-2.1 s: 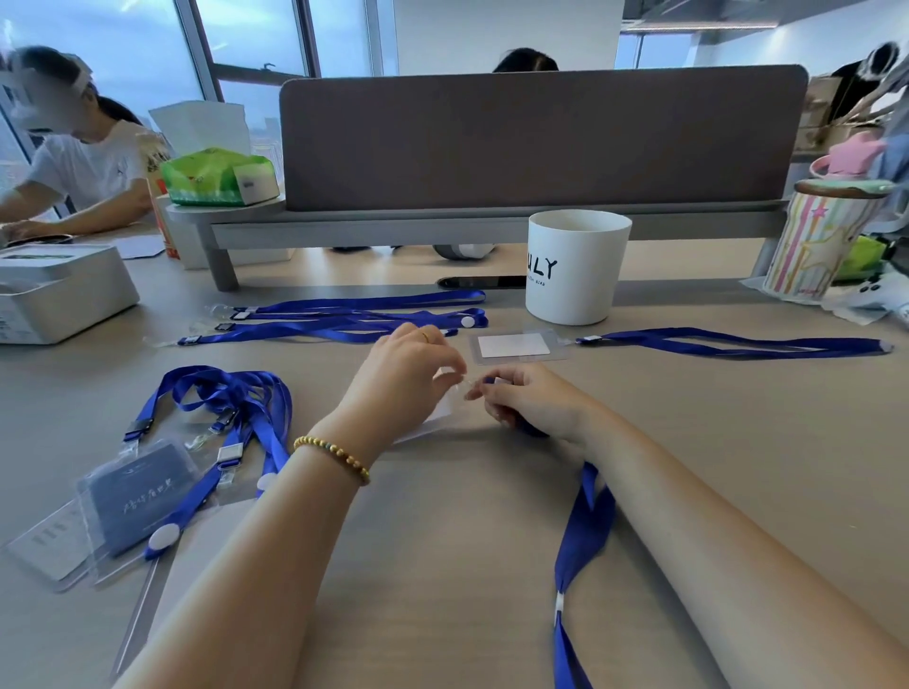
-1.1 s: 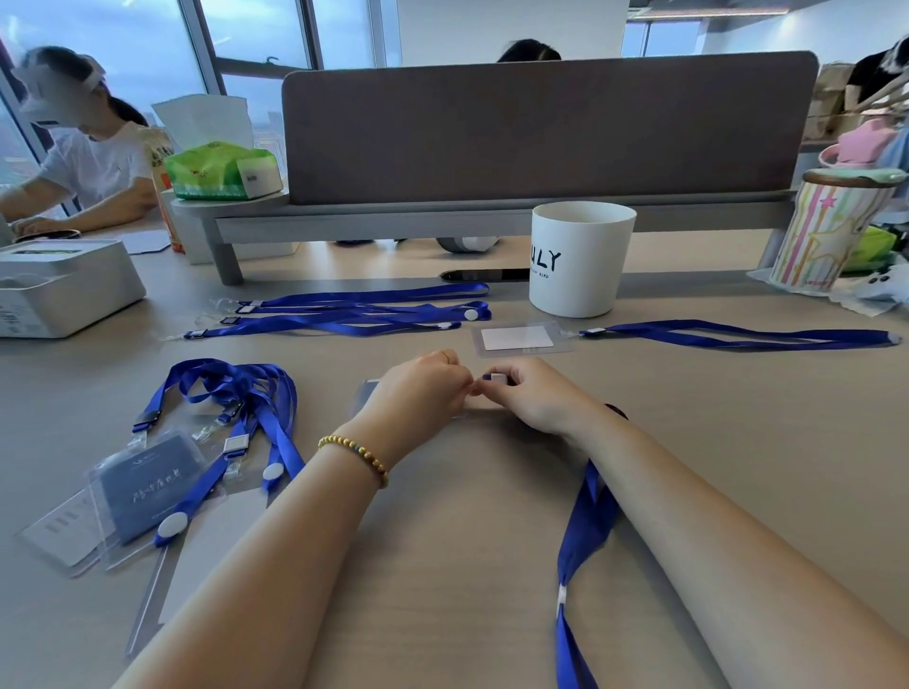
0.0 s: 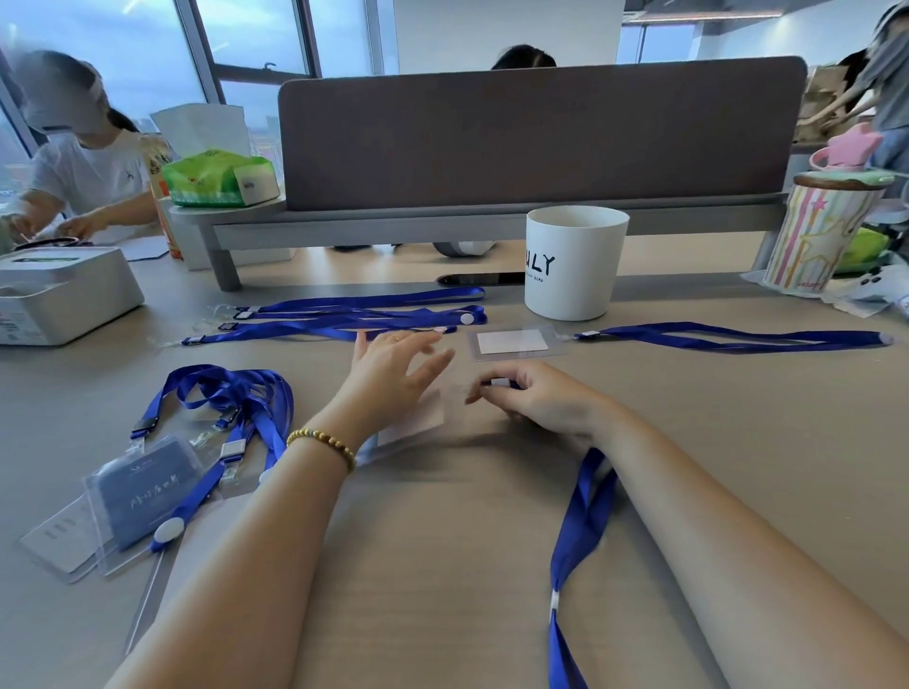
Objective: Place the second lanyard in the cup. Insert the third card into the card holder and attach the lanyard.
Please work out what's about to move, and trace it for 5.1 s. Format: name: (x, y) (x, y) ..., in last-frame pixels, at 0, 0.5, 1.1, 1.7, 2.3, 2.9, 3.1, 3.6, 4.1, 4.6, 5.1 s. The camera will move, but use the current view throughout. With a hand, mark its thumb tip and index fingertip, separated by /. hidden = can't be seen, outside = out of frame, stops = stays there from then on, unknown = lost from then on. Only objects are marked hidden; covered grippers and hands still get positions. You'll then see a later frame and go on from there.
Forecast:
blue lanyard with white buckle: (582, 517) (583, 519) (591, 523) (586, 489) (512, 364) (505, 282) (525, 225) (581, 170) hidden hidden hidden
clear holder with white and blue card: (405, 423) (406, 446) (395, 458) (399, 465) stops
blue lanyard with black buckle and white snap: (327, 331) (327, 331) (327, 331) (327, 331) (327, 331) (327, 331) (327, 331) (327, 331) (327, 331) (327, 331) (367, 329)
left hand: (447, 350)/(443, 341) (454, 351)/(437, 387) (456, 377)/(438, 410) (428, 326)/(430, 333) (484, 361)/(505, 358) (499, 294)/(507, 300) (526, 228)/(530, 225) (565, 173)/(568, 177) (530, 198)/(539, 198) (385, 343)/(395, 327) (350, 343)/(363, 304)
right hand: (478, 383)/(462, 399) (464, 382)/(472, 406) (488, 366)/(488, 389) (512, 399)/(517, 390) (549, 341)/(514, 331) (518, 274)/(508, 280) (547, 242)/(541, 239) (600, 201)/(591, 200) (611, 219)/(590, 200) (486, 339)/(464, 326) (413, 338)/(410, 329)

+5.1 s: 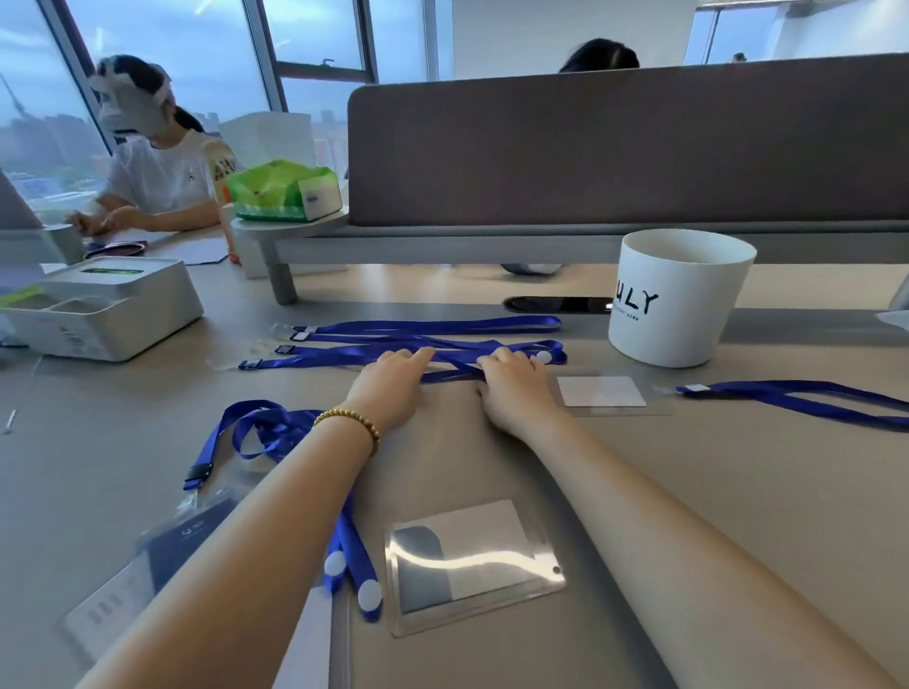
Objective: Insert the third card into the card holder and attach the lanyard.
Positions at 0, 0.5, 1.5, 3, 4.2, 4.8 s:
clear holder with white and blue card: (464, 557) (464, 557) (464, 557) (471, 547) (522, 508) (523, 492)
blue lanyard with black buckle and white snap: (433, 368) (442, 362) (636, 458) (886, 555) (900, 603) outside
left hand: (414, 381)/(429, 337) (406, 369)/(402, 359) (546, 469)/(565, 465) (553, 532)/(501, 474) (581, 456)/(541, 432) (583, 442)/(577, 431)
right hand: (484, 380)/(479, 366) (501, 362)/(493, 370) (690, 471)/(664, 406) (601, 454)/(605, 469) (620, 438)/(610, 448) (609, 455)/(606, 482)

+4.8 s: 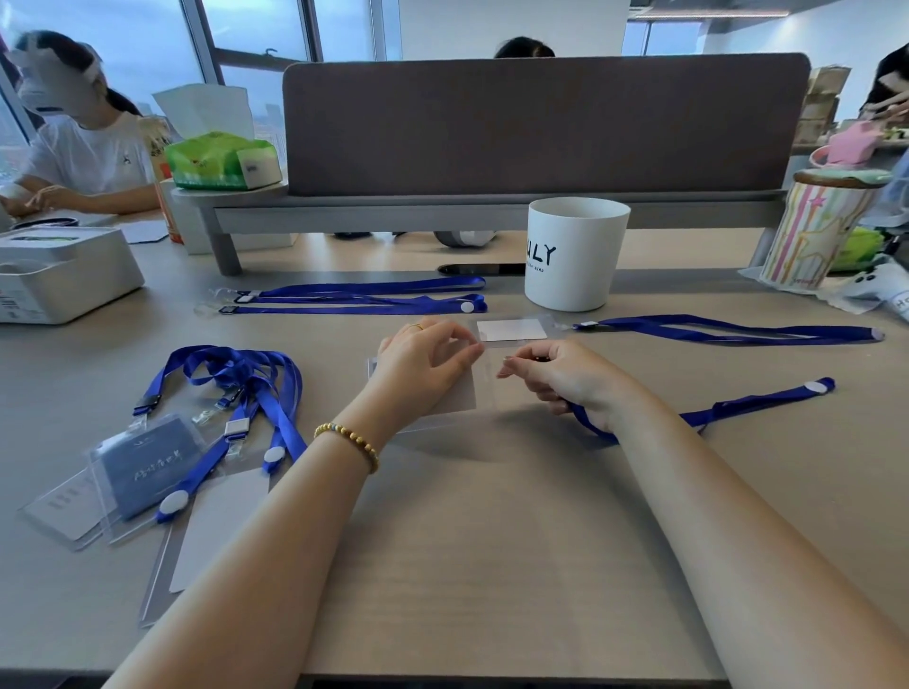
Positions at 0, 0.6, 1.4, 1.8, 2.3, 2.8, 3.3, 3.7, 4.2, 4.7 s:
clear holder with white and blue card: (433, 389) (440, 391) (432, 407) (432, 405) (433, 387) (444, 403) (426, 444) (430, 455) (441, 448) (497, 378)
left hand: (478, 344)/(477, 341) (482, 345)/(480, 342) (482, 362)/(465, 338) (480, 354)/(476, 337) (480, 353)/(449, 335) (494, 366)/(482, 331) (479, 381)/(482, 377) (477, 382)/(478, 382) (487, 373)/(488, 376) (513, 408)/(495, 341)
right hand: (501, 358)/(498, 377) (495, 365)/(491, 386) (496, 368)/(487, 370) (497, 367)/(484, 371) (484, 369)/(482, 367) (493, 368)/(487, 367) (482, 375)/(477, 375) (479, 378)/(475, 381) (485, 368)/(480, 374) (535, 359)/(534, 365)

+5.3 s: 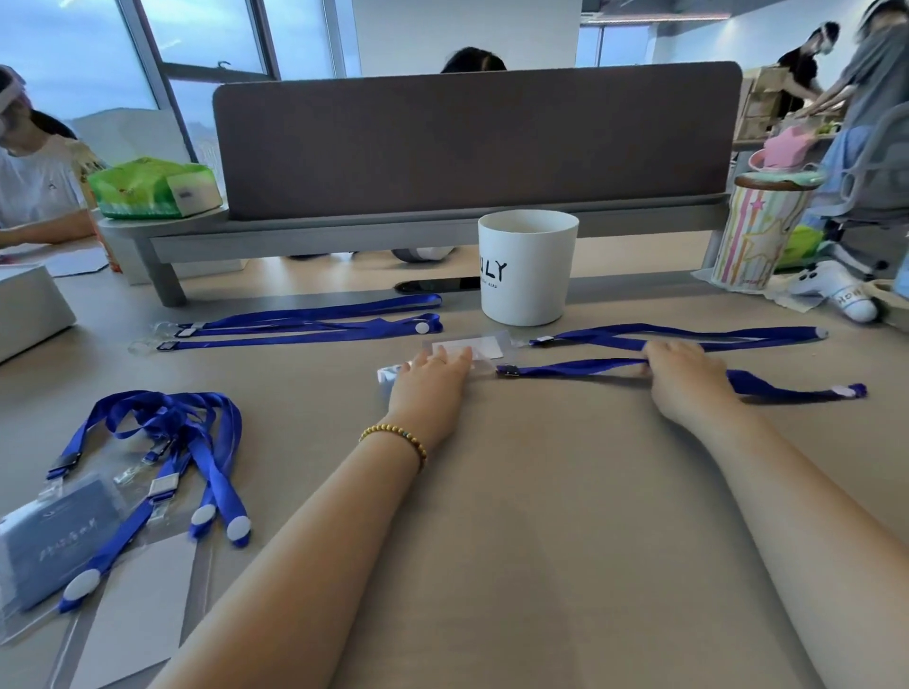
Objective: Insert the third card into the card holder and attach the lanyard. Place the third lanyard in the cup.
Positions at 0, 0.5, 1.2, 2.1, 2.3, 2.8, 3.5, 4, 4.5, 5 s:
clear holder with white and blue card: (426, 378) (451, 374) (461, 373) (431, 378) stops
blue lanyard with black buckle and white snap: (668, 372) (690, 358) (688, 357) (328, 452) stops
blue lanyard with black buckle: (170, 415) (170, 415) (170, 415) (221, 420) (251, 433) (375, 343) (290, 333) (258, 292) (391, 422) (361, 408)
clear holder with dark blue card: (57, 540) (57, 540) (57, 540) (57, 540) (57, 540) (57, 540) (134, 480) (36, 490) (80, 503) (113, 468)
left hand: (440, 383)/(466, 337) (506, 378)/(482, 351) (483, 375)/(472, 347) (190, 411)/(195, 415) (204, 419)/(215, 396) (279, 382)/(285, 382) (221, 320)/(249, 322) (140, 366)/(127, 349) (126, 433)/(111, 426) (145, 485)/(115, 410)
right hand: (655, 375)/(645, 359) (729, 362)/(755, 349) (615, 342)/(624, 348) (209, 462)/(254, 455) (253, 447)/(264, 442) (441, 337)/(424, 341) (236, 379)/(299, 304) (251, 281)/(232, 298) (299, 388)/(306, 362) (174, 414)/(175, 417)

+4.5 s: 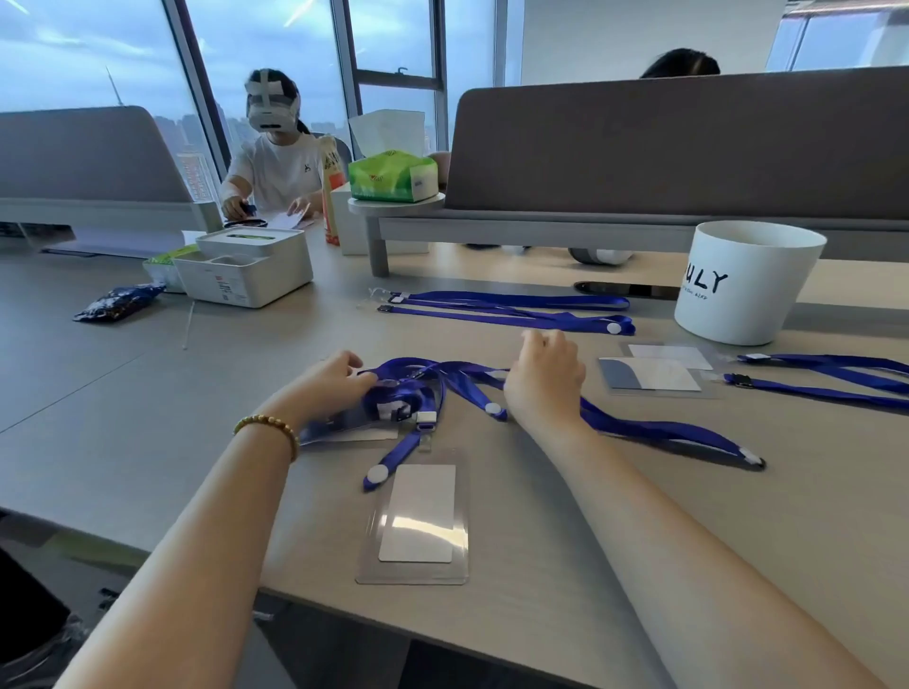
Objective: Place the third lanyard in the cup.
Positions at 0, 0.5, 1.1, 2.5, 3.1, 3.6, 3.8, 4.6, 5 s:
blue lanyard with black buckle: (585, 412) (560, 392) (518, 345) (552, 276) (772, 460) (720, 487) (755, 497) (790, 496) (785, 496)
clear holder with dark blue card: (338, 419) (369, 397) (337, 315) (404, 272) (661, 379) (657, 385) (655, 388) (605, 419) (627, 445)
left hand: (381, 371)/(362, 364) (396, 415)/(372, 352) (322, 311)/(340, 277) (407, 263)/(419, 237) (654, 364)/(666, 330) (631, 376)/(655, 341) (629, 383)/(659, 372) (652, 417)/(630, 377) (661, 423)/(632, 423)
right hand: (519, 362)/(525, 340) (426, 363)/(420, 366) (511, 361)/(542, 325) (571, 264)/(547, 270) (749, 401)/(714, 376) (669, 370)/(649, 381) (664, 386)/(658, 395) (662, 423)/(662, 428) (659, 422)/(652, 427)

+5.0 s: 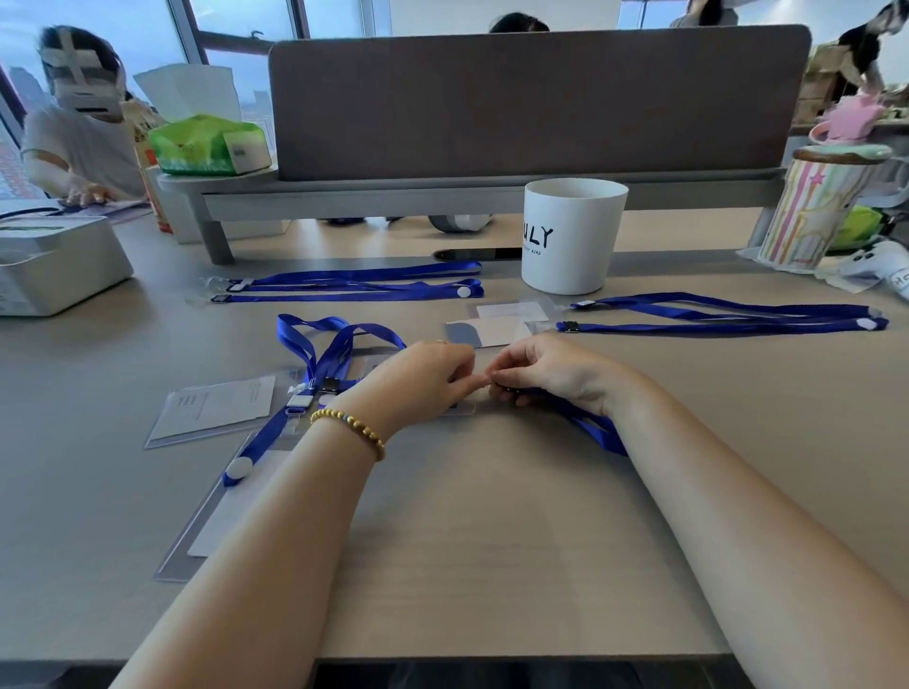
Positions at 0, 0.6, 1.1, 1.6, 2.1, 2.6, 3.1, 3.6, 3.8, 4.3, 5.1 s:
blue lanyard with black buckle: (594, 425) (591, 430) (593, 429) (594, 426) (605, 426) (583, 414) (472, 291) (463, 293) (475, 293) (535, 204) hidden
clear holder with dark blue card: (452, 403) (386, 378) (452, 409) (450, 361) (404, 420) (432, 441) (432, 441) (432, 441) (432, 441) (432, 441) hidden
left hand: (488, 377)/(464, 381) (483, 381)/(467, 394) (476, 373)/(470, 392) (474, 356)/(467, 336) (480, 365)/(464, 364) (562, 380)/(547, 389) (445, 311)/(457, 316) (436, 247)/(447, 246) (448, 237)/(456, 237) (477, 196)/(468, 200) (569, 180)/(542, 168)
right hand: (488, 376)/(481, 382) (477, 377)/(475, 385) (486, 376)/(481, 384) (489, 363)/(484, 373) (494, 372)/(496, 385) (526, 267)/(511, 265) (611, 248)/(607, 240) (479, 319)/(487, 360) (475, 351)/(471, 355) (570, 208)/(573, 209) (575, 198)/(586, 181)

